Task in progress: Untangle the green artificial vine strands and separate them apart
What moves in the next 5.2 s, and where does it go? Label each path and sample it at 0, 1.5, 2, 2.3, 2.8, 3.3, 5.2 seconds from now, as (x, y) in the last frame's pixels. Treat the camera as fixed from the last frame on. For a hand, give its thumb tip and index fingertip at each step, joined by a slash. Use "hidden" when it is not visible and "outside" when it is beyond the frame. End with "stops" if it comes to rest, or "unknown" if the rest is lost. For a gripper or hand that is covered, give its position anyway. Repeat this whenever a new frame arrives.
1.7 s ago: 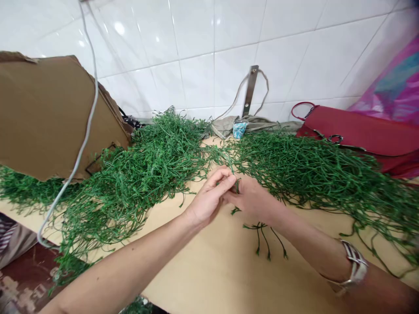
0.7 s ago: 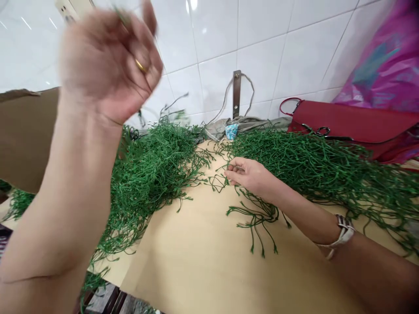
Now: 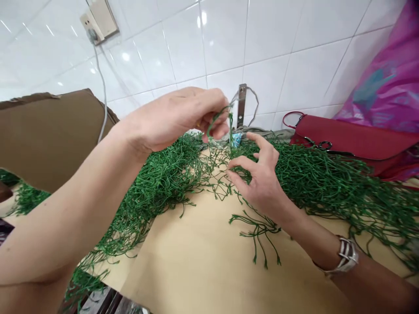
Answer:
right hand: (229, 171)/(227, 172) (255, 167)/(258, 169) (249, 159)/(250, 162) (261, 145)/(262, 145) (263, 151)/(262, 152) unknown

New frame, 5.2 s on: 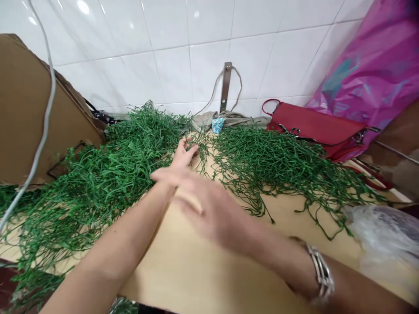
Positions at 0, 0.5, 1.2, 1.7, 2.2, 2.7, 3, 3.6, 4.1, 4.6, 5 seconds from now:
small cluster of green vine sprigs: hidden (243, 203) (259, 110) hidden hidden hidden hidden hidden hidden hidden hidden
handful of green vine strands: (200, 148) (204, 160) (202, 159) (198, 156) (190, 180) (188, 177) (187, 173) (186, 175) stops
left hand: (200, 145)/(192, 139) (203, 150)/(197, 139) (201, 158)/(201, 135) (212, 127)/(215, 132) (216, 126)/(211, 148) (213, 135)/(210, 140) (208, 130)/(206, 137) (207, 131)/(207, 134) (209, 135)/(208, 138) (207, 129)/(205, 134) (207, 130)/(204, 135)
right hand: (189, 186)/(170, 178) (242, 194)/(245, 196) (247, 117)/(253, 119) (231, 127)/(237, 127) (251, 114)/(237, 125) (234, 123)/(238, 127) (253, 111)/(249, 120) (214, 146)/(218, 143) (228, 135)/(229, 136) (224, 137)/(224, 138) (223, 140)/(223, 138)

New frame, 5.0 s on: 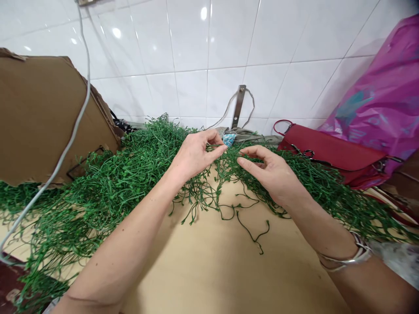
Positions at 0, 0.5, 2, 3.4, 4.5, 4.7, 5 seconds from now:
handful of green vine strands: (198, 188) (203, 196) (202, 187) (204, 196) (205, 210) (207, 199) (209, 198)
left hand: (224, 147)/(221, 152) (234, 162)/(229, 165) (223, 143)/(218, 148) (230, 154)/(222, 161) (243, 161)/(240, 167) (238, 151)/(236, 157) (238, 152)/(235, 158)
right hand: (239, 157)/(238, 156) (250, 159)/(246, 159) (276, 140)/(269, 134) (252, 154)/(249, 154) (299, 150)/(292, 155) (309, 143)/(306, 135) (280, 136)/(273, 141)

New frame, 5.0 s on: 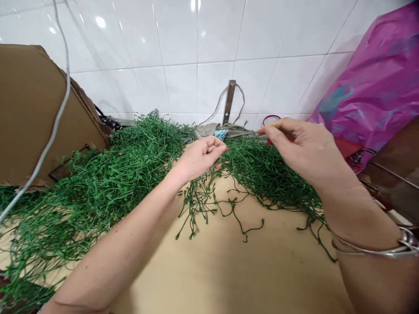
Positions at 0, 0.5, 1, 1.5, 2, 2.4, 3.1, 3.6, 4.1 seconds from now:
handful of green vine strands: (200, 194) (199, 198) (199, 199) (194, 196) (198, 200) (197, 197) (196, 199) (197, 203) (200, 193)
left hand: (227, 148)/(225, 154) (225, 149)/(224, 156) (233, 155)/(225, 162) (224, 151)/(216, 158) (230, 152)/(223, 160) (226, 148)/(221, 155) (226, 153)/(221, 159) (226, 153)/(222, 160) (229, 146)/(225, 152)
right hand: (267, 131)/(260, 136) (239, 151)/(233, 146) (241, 151)/(244, 151) (242, 152)/(241, 157) (288, 142)/(283, 141) (243, 142)/(243, 150) (234, 154)/(235, 156) (270, 140)/(273, 139) (264, 126)/(258, 128)

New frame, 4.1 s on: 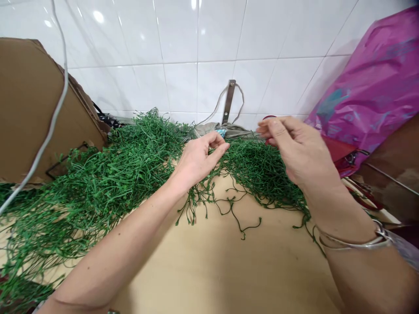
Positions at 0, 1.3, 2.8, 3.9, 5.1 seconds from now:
handful of green vine strands: (199, 192) (206, 183) (206, 193) (201, 214) (202, 217)
left hand: (228, 145)/(224, 151) (225, 147)/(223, 152) (229, 164)/(225, 162) (212, 190)/(204, 192) (213, 189)/(208, 192)
right hand: (263, 126)/(257, 128) (229, 152)/(230, 150) (230, 154)/(230, 152) (213, 191)/(217, 191) (214, 193)/(217, 195)

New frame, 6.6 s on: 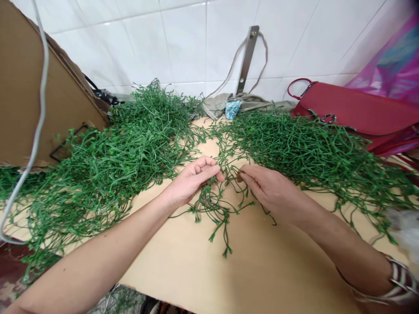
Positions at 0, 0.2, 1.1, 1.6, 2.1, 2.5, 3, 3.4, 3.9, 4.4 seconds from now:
handful of green vine strands: (215, 202) (216, 204) (217, 211) (214, 213) (215, 210) (209, 211) (210, 202) (212, 200) stops
left hand: (225, 167)/(217, 172) (228, 170)/(221, 175) (244, 176)/(230, 184) (240, 181)/(220, 194) (239, 181)/(224, 194) (218, 147)/(223, 180) (232, 167)/(216, 179) (228, 164)/(215, 175) (233, 167)/(215, 177) (237, 174)/(217, 177)
right hand: (242, 174)/(245, 184) (254, 172)/(253, 180) (241, 177)/(239, 183) (243, 176)/(239, 180) (244, 172)/(235, 171) (236, 168)/(234, 173) (233, 167)/(233, 172) (228, 169)/(228, 174) (230, 167)/(227, 171) (231, 172)/(225, 177)

